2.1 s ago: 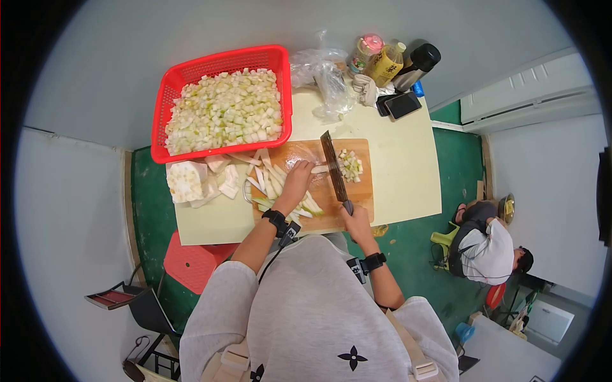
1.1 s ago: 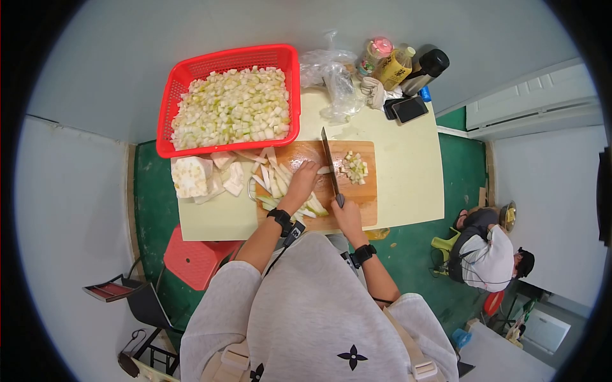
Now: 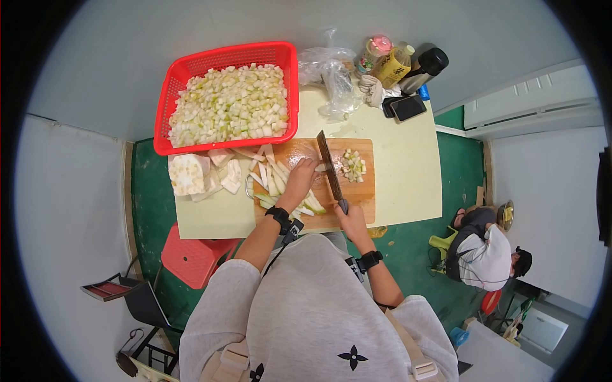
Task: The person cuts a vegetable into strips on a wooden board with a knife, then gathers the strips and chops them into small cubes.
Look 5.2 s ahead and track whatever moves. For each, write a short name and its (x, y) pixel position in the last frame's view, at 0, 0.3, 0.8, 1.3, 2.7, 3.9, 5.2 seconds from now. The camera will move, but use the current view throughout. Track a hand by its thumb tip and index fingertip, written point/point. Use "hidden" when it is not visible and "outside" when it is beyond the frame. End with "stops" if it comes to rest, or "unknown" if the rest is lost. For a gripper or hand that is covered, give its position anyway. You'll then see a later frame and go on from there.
dark cleaver knife: (331, 172) (328, 173) (323, 175) (325, 176) (386, 182) (370, 171) (338, 172)
pale vegetable strip: (320, 167) (319, 168) hidden hidden (318, 164) (326, 186) (326, 166)
left hand: (317, 174)/(317, 165) (315, 174)/(317, 165) (315, 174)/(314, 167) (314, 173)/(315, 166) (321, 170)/(319, 163) (328, 179)/(326, 175) (321, 173)/(323, 164)
right hand: (336, 204)/(342, 214) (334, 205)/(340, 214) (328, 208)/(337, 213) (331, 210)/(339, 212) (383, 213)/(383, 225) (369, 205)/(369, 215) (343, 205)/(348, 214)

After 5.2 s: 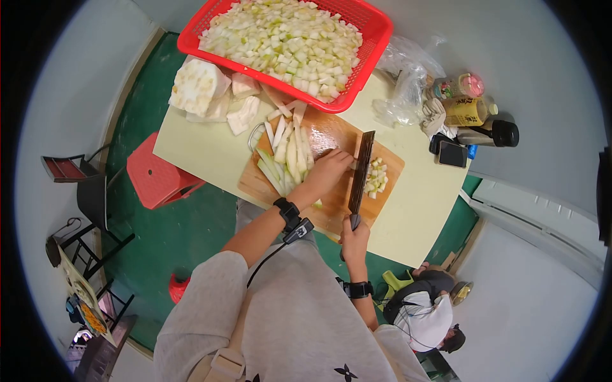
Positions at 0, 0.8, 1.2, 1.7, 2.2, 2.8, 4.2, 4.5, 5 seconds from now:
dark cleaver knife: (361, 178) (360, 169) (366, 171) (372, 184) (365, 179) (359, 177) (370, 183) (359, 179) (355, 178)

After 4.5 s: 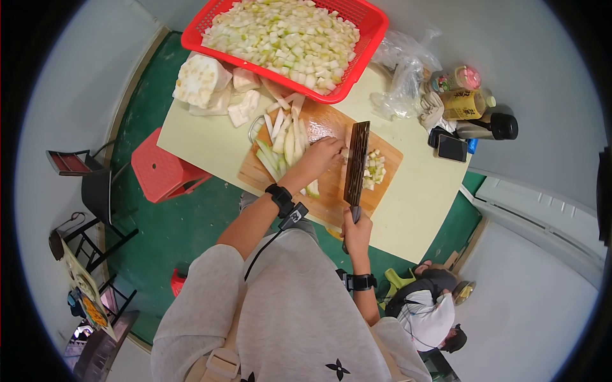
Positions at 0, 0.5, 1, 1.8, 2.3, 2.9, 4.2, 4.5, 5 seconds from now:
dark cleaver knife: (356, 169) (351, 168) (349, 164) (388, 179) (395, 198) (394, 187) (386, 179) (379, 171) (374, 163)
long pale vegetable strip: hidden hidden hidden hidden hidden hidden (353, 153) (342, 144) (338, 144)
left hand: (340, 156)/(342, 148) (340, 156)/(341, 148) (338, 157)/(339, 149) (353, 162)/(354, 157) (314, 141)/(319, 136) (305, 134)/(294, 130) (344, 157)/(346, 151) (331, 144)/(332, 138) (320, 148)/(326, 139)
right hand: (346, 207)/(345, 220) (343, 207)/(342, 218) (339, 205)/(342, 213) (373, 213)/(368, 229) (379, 230)/(373, 243) (381, 225)/(375, 235) (376, 219)/(373, 228) (372, 212)/(369, 223) (365, 201)/(360, 211)

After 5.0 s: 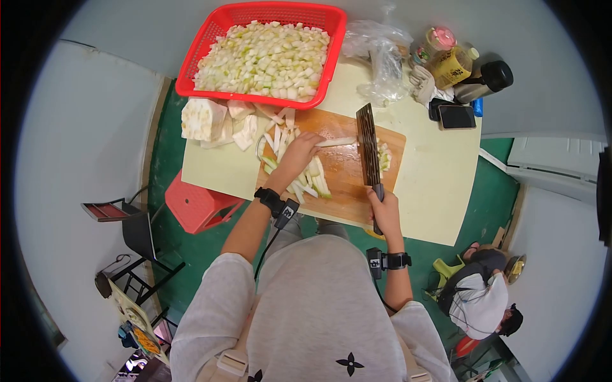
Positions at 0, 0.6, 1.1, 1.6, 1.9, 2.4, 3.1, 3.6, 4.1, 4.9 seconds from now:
dark cleaver knife: (369, 150) (359, 156) (358, 156) (354, 143) (363, 147) (360, 161) (360, 157) (361, 162) (359, 160) (356, 158)
long pale vegetable strip: (334, 142) (337, 151) (339, 150) (336, 144) (338, 144) (341, 149) (331, 164) (338, 152) stops
left hand: (318, 150)/(322, 140) (322, 157)/(328, 147) (323, 156)/(329, 149) (323, 154)/(329, 147) (323, 154)/(329, 147) (319, 156)/(331, 148) (319, 161)/(333, 152) (323, 155)/(326, 147) (328, 158)/(327, 149) (328, 158)/(331, 151)
right hand: (369, 189)/(368, 200) (362, 196)/(364, 204) (357, 196)/(362, 206) (353, 183)/(360, 192) (363, 183)/(372, 174) (364, 198)/(373, 177) (364, 194)/(374, 171) (365, 202)/(373, 178) (362, 200)/(371, 180) (354, 198)/(362, 174)

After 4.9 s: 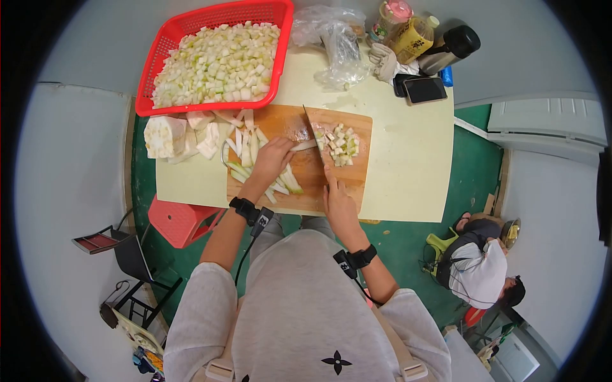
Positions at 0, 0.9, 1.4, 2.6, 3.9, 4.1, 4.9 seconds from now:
right hand: (324, 190)/(328, 165) (334, 192)/(340, 171) (332, 194)/(336, 169) (335, 197)/(340, 173) (338, 196)/(343, 173) (336, 196)/(341, 172) (329, 194)/(332, 169)

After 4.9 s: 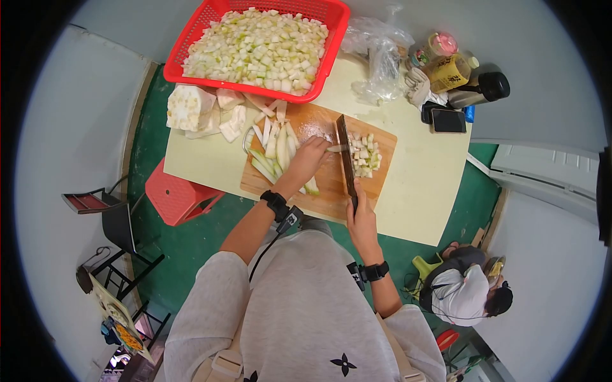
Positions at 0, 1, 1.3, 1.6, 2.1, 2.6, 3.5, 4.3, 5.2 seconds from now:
dark cleaver knife: (347, 160) (357, 168) (350, 164) (347, 163) (346, 162) (343, 160) (358, 171) (342, 165) (336, 157)
right hand: (350, 202)/(359, 179) (360, 208)/(369, 187) (355, 208)/(362, 186) (352, 206)/(360, 183) (349, 205)/(357, 182) (344, 202)/(352, 178) (359, 209)/(370, 190) (347, 208)/(356, 185) (339, 199)/(348, 176)

